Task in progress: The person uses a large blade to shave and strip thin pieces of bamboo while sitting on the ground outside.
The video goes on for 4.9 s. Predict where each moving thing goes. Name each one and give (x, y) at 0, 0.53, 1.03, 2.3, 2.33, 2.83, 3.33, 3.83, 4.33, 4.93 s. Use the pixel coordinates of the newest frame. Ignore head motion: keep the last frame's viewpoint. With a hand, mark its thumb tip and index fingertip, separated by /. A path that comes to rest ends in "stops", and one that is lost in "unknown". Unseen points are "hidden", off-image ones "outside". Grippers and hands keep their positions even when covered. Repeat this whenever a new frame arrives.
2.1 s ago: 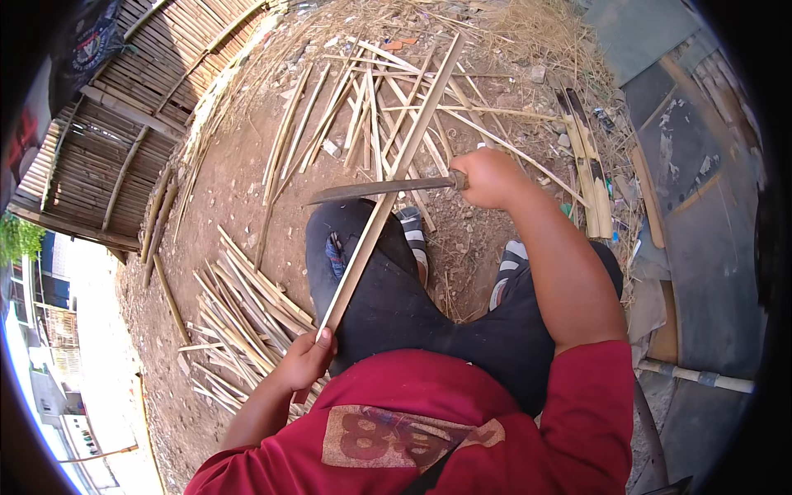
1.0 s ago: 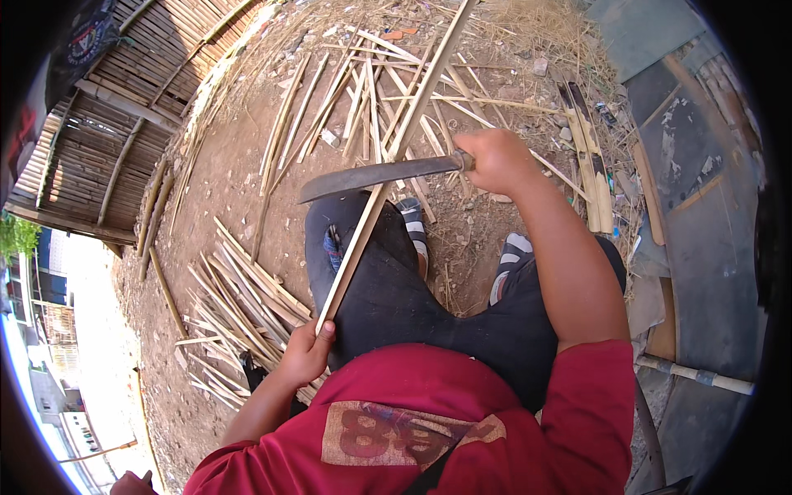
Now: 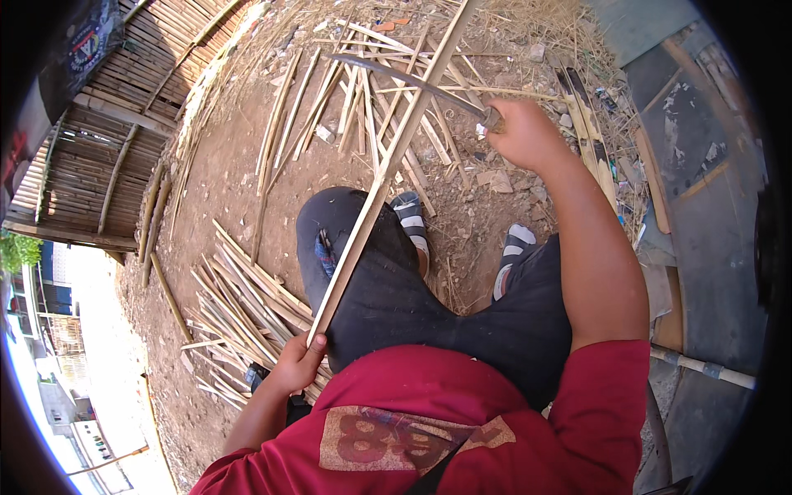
machete: (421, 84) (366, 171) (385, 133) (401, 95) (391, 100) (387, 182) (446, 68) (456, 65) (453, 56) (429, 122)
long bamboo strip: (390, 161) (389, 172) (394, 174) (378, 154) (377, 153) (398, 165) (391, 168) (390, 173) (391, 174) (402, 171)
left hand: (323, 335)/(324, 355) (318, 334)/(319, 356) (324, 334)/(319, 346) (316, 341)/(316, 354) (315, 342)/(315, 354) (310, 343)/(308, 354) (306, 344)/(303, 357) (300, 345)/(295, 356) (297, 346)/(294, 357) (296, 342)/(292, 351)
right hand: (487, 139)/(485, 116) (463, 161)/(458, 136) (475, 163)/(465, 138) (489, 132)/(486, 116) (482, 137)/(478, 122) (483, 149)/(482, 135) (512, 129)/(506, 113) (525, 117)/(522, 100) stops

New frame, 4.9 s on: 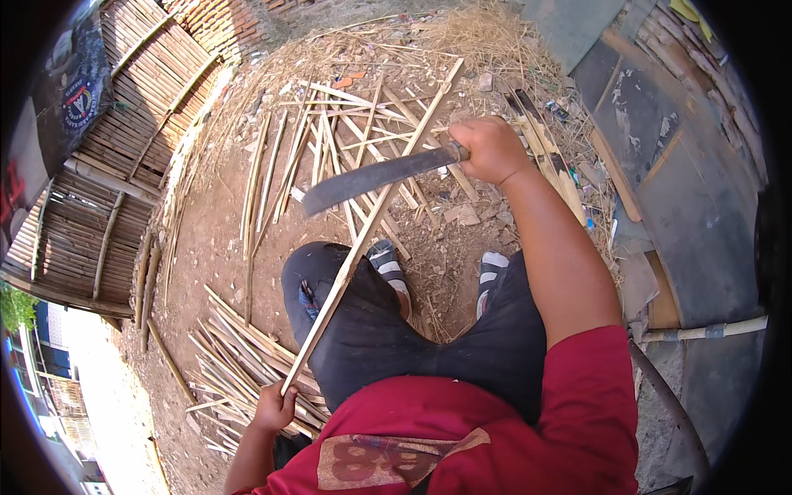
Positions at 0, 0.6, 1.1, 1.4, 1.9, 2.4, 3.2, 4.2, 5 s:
machete: (384, 173) (434, 83) (422, 82) (448, 77) (434, 78) (399, 107) (409, 100) (332, 207) (395, 105)
long bamboo strip: (371, 220) (366, 219) (367, 217) (372, 217) (367, 221) (370, 223) (363, 228) (347, 224) (351, 222)
left hand: (295, 387)/(293, 397) (296, 384)/(295, 392) (297, 385)/(295, 394) (297, 382)/(295, 390) (304, 392)/(296, 399) (300, 392)/(291, 402) (302, 396)/(292, 406) (311, 400)/(308, 406) (301, 395)/(301, 403)
right hand: (466, 148)/(466, 135) (483, 135)/(485, 113) (477, 134)/(481, 114) (489, 129)/(492, 113) (479, 136)/(483, 118) (474, 134)/(474, 118) (469, 147)/(464, 125) (425, 195)/(419, 180) (457, 161)/(457, 141)

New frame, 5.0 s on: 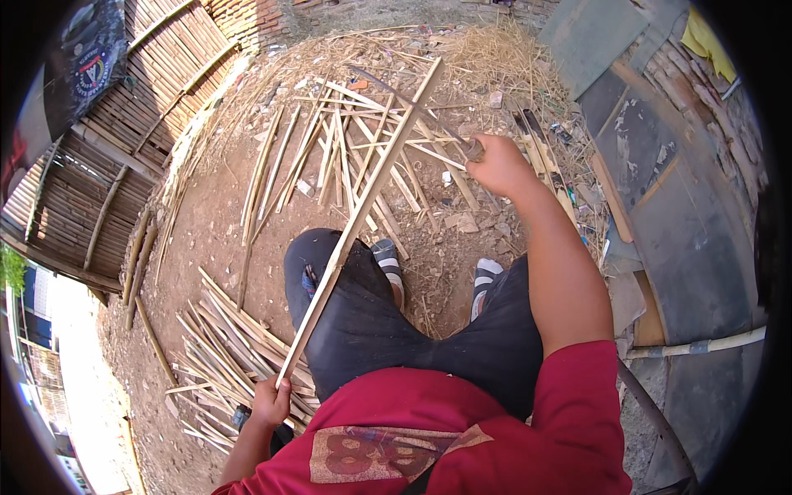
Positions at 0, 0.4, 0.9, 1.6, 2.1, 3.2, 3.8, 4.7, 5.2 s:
machete: (418, 109) (411, 125) (405, 116) (367, 204) (395, 148) (509, 69) (369, 161) (413, 95) (404, 99)
long bamboo strip: (359, 215) (366, 214) (359, 219) (368, 223) (367, 217) (368, 222) (401, 149) (395, 126) (390, 127)
left hand: (291, 379)/(289, 389) (294, 371)/(293, 382) (309, 386)/(287, 389) (300, 382)/(287, 385) (296, 378)/(287, 384) (294, 376)/(275, 370) (316, 308)/(297, 315) (314, 287)/(290, 296) (308, 287)/(283, 297)
right hand: (468, 166)/(469, 149) (468, 172)/(466, 159) (464, 167)/(463, 155) (453, 185)/(446, 164) (464, 172)/(463, 152) (501, 129)/(518, 123) (457, 179)/(456, 161) (473, 158)/(474, 142) (474, 161)/(476, 147)

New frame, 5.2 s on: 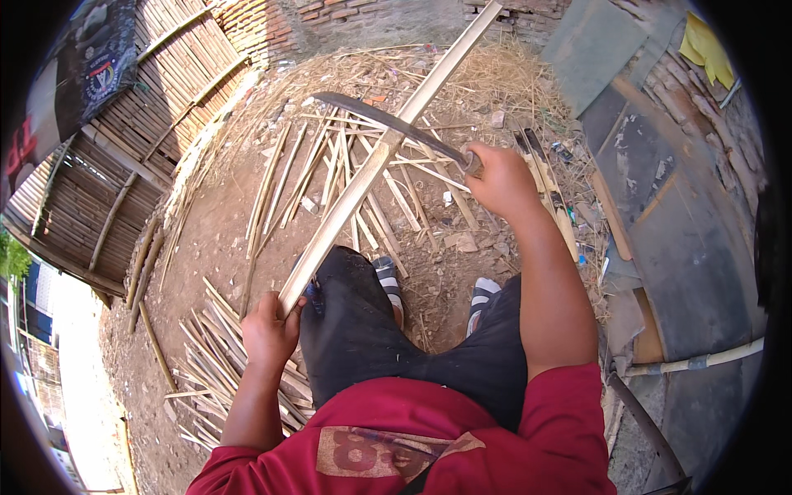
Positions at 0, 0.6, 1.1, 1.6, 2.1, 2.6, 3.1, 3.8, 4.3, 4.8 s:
machete: (396, 123) (335, 221) (332, 234) (331, 245) (349, 203) (353, 183) (425, 124) (366, 173) (363, 165) (374, 158)
long bamboo strip: (384, 150) (390, 156) (390, 160) (394, 155) (392, 172) (372, 162) (385, 194) (367, 185) (381, 173) (400, 180)
left hand: (304, 301)/(280, 310) (302, 306)/(279, 314) (298, 313)/(277, 317) (303, 300)/(282, 301) (299, 310)/(277, 316) (296, 323)/(278, 330) (297, 336)/(277, 342) (291, 338)/(272, 346) (300, 329)/(279, 337) (308, 331)/(288, 337)
right hand: (463, 182)/(466, 169) (430, 210)/(424, 191) (425, 219)/(425, 204) (417, 221)/(416, 210) (435, 203)/(434, 190) (438, 201)/(437, 186) (464, 182)/(463, 169) (440, 200)/(432, 177) (437, 197)/(438, 179) (442, 192)/(449, 177)

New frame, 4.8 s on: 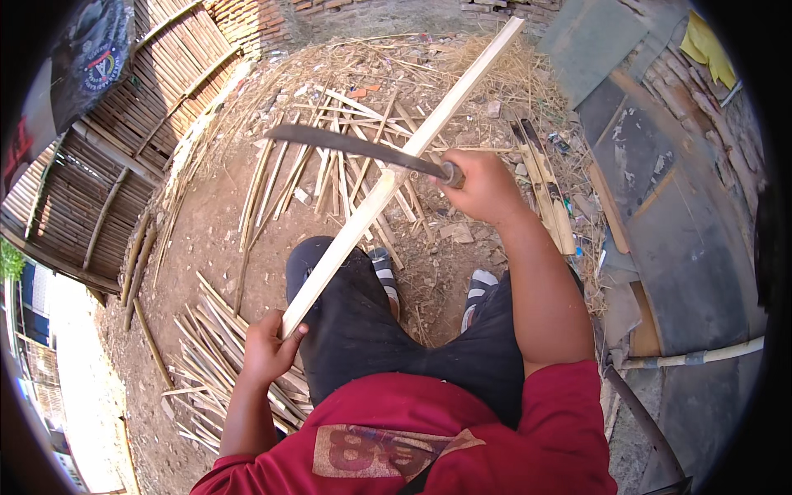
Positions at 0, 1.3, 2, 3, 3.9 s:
machete: (369, 148) (441, 93) (362, 164) (480, 70) (364, 162)
long bamboo strip: (396, 171) (382, 175) (376, 171) (397, 176) (398, 163)
left hand: (304, 328)/(283, 334) (286, 332)/(265, 336) (289, 327)/(265, 336) (289, 330)/(268, 334) (325, 341)/(307, 345)
right hand: (440, 184)/(448, 168) (469, 162)/(478, 145) (436, 192)/(435, 173) (459, 147)/(465, 151) (440, 187)/(447, 169)

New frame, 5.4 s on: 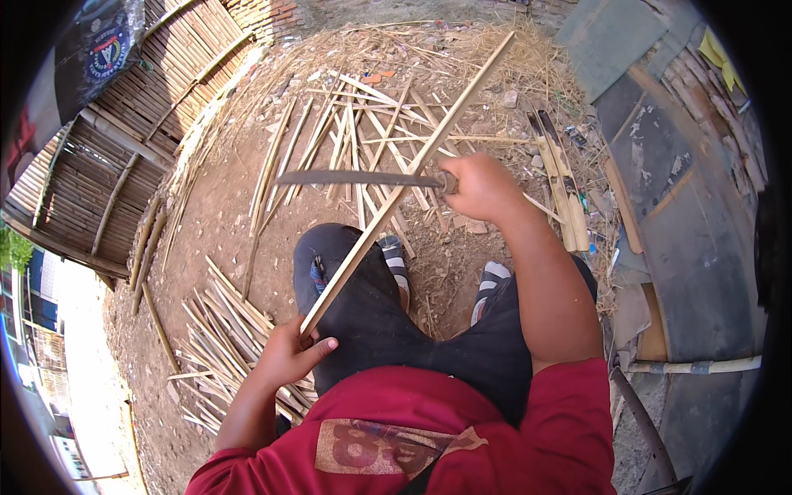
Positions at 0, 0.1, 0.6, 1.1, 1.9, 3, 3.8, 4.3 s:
machete: (369, 177) (410, 119) (360, 192) (374, 185) (360, 209) (418, 123) (381, 184) (351, 213)
long bamboo strip: (406, 181) (400, 192) (383, 210) (391, 212) (392, 210) (400, 211) (381, 212) (377, 215)
left hand: (334, 342)/(311, 342) (322, 346)/(306, 352) (308, 364)/(313, 383) (311, 361)/(309, 374) (309, 364)/(308, 378) (312, 363)/(309, 377) (311, 361)/(312, 378) (304, 367)/(307, 381)
right hand: (447, 193)/(445, 174) (469, 178)/(467, 160) (436, 213)/(429, 196) (443, 202)/(443, 186) (443, 212)/(430, 191) (470, 182)/(473, 171) (445, 209)/(445, 196) (434, 218)/(432, 202)

